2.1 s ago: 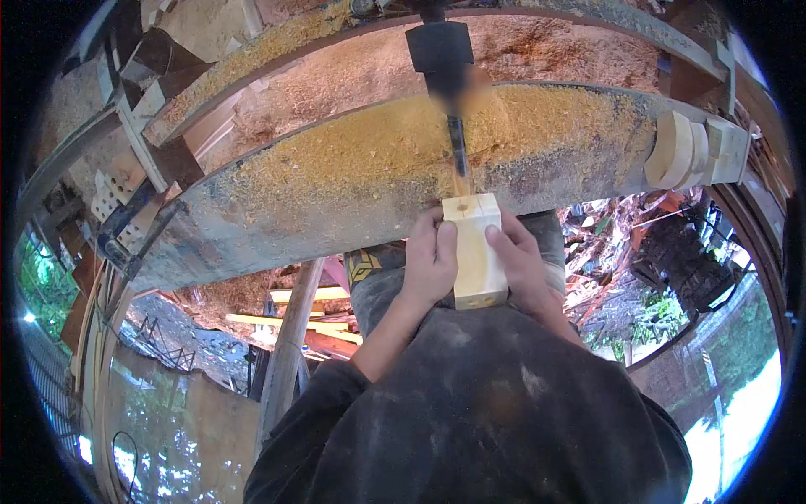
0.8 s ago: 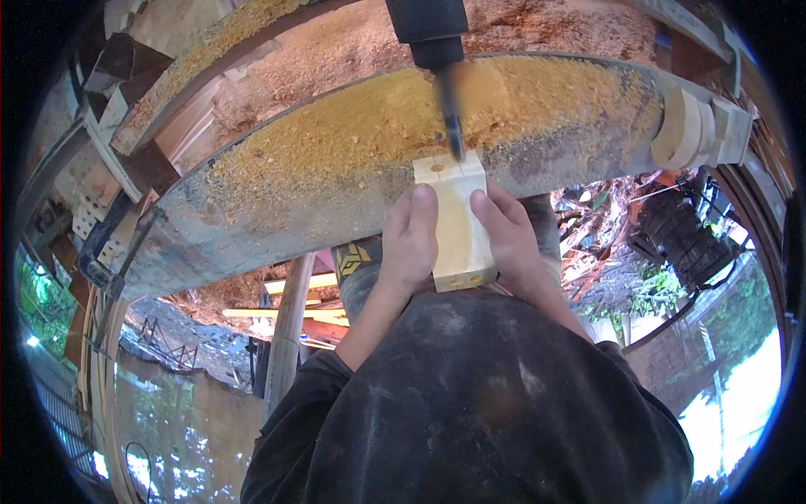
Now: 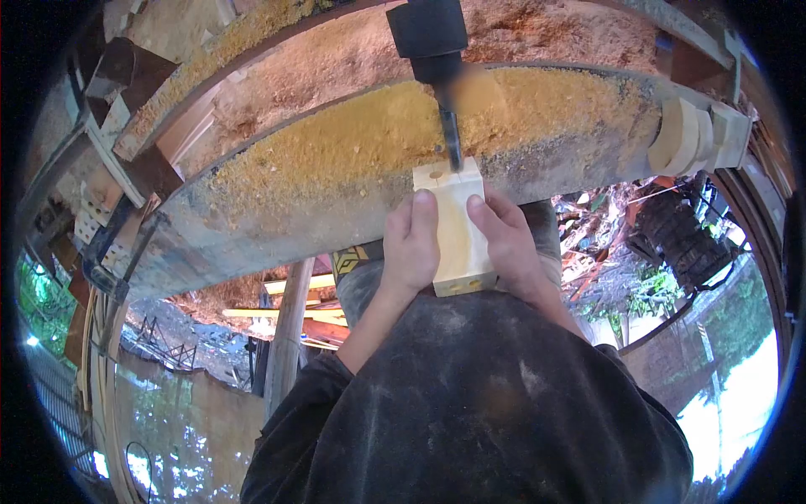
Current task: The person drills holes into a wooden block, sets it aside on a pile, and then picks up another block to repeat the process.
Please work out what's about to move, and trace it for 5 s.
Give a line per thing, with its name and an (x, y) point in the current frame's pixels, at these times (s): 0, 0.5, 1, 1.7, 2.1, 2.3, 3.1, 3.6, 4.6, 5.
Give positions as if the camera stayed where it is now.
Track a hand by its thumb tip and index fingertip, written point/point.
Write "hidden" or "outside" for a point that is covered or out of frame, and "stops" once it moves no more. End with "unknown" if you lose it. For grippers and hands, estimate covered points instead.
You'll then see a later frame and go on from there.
curved wooden block with drilled holes: (455, 227) (456, 225) (457, 224) (454, 218) (456, 216) (455, 217) (372, 325) (259, 285) (166, 284) (101, 305)
left hand: (425, 189)/(448, 202) (424, 187)/(447, 198) (425, 189)/(442, 201) (422, 175)/(442, 188) (421, 168)/(442, 182) (419, 164)/(444, 177) (367, 342)/(360, 307) (231, 275)/(248, 259) (171, 297)/(176, 290) (105, 314)/(108, 308)
right hand: (471, 196)/(456, 175) (471, 193)/(455, 175) (468, 195)/(460, 169) (468, 182)/(457, 157) (467, 176)/(455, 156) (466, 172)/(452, 154) (393, 339)/(372, 280) (264, 311)/(266, 284) (219, 155)/(231, 138) (211, 177)/(222, 160)

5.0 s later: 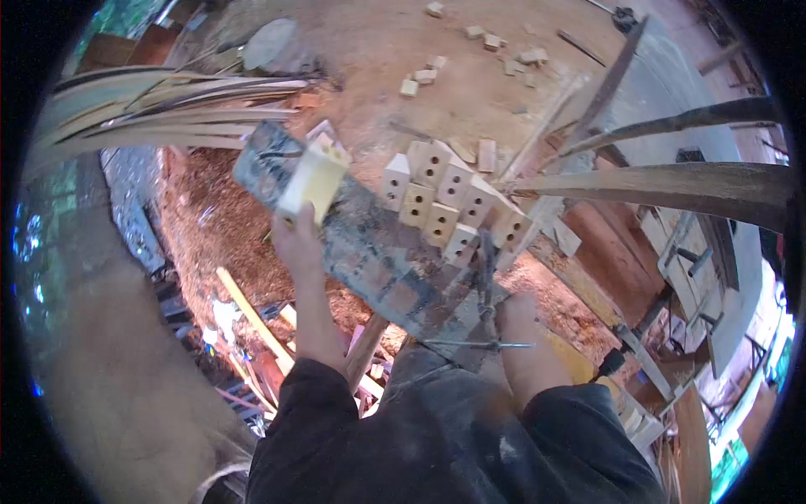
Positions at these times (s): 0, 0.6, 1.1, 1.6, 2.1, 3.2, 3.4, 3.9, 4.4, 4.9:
curved pale wooden block with pencil marks: (619, 419) (619, 419) (619, 419) (619, 419) (619, 419) (592, 461) (557, 439) (559, 430) (549, 420) (557, 417)
left hand: (312, 200)/(305, 193) (489, 118)/(478, 114) (351, 126)/(344, 118) (360, 319)/(362, 324) (388, 334)/(386, 341) (491, 391)/(481, 398) (553, 401)/(552, 390) (544, 414)/(544, 412) (558, 409)/(552, 407) (566, 400)/(561, 400)
right hand: (501, 295)/(508, 293) (502, 302)/(508, 301) (501, 306)/(505, 305) (500, 325)/(491, 326) (543, 459)/(537, 445) (583, 482)/(591, 468) (568, 448)/(562, 427) (570, 445)/(557, 422) (561, 417)/(563, 403) (574, 410)/(570, 398)

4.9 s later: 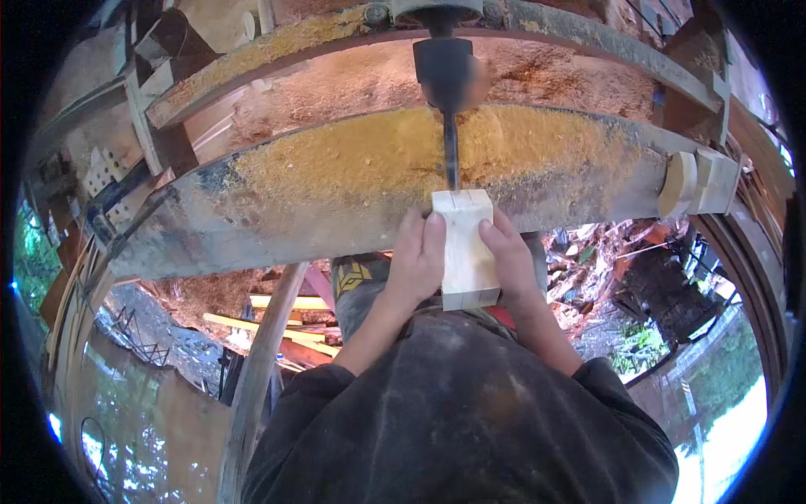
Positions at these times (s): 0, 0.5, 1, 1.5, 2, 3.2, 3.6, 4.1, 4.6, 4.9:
curved pale wooden block with pencil marks: (466, 248) (466, 254) (465, 252) (466, 243) (463, 241) (464, 222) (466, 220) (465, 213) (462, 196) (465, 194)
left hand: (437, 212)/(446, 213) (437, 211)/(443, 215) (437, 209)/(441, 214) (438, 206)/(440, 211) (438, 205)/(442, 208) (440, 201)/(443, 206) (439, 202)/(444, 203) (440, 203)/(444, 202) stops
right hand: (482, 218)/(471, 197) (483, 212)/(471, 196) (483, 205)/(469, 191) (482, 201)/(471, 185) (483, 200)/(472, 184) (482, 202)/(475, 183) (483, 203)/(478, 184) (481, 203)/(478, 183) stops

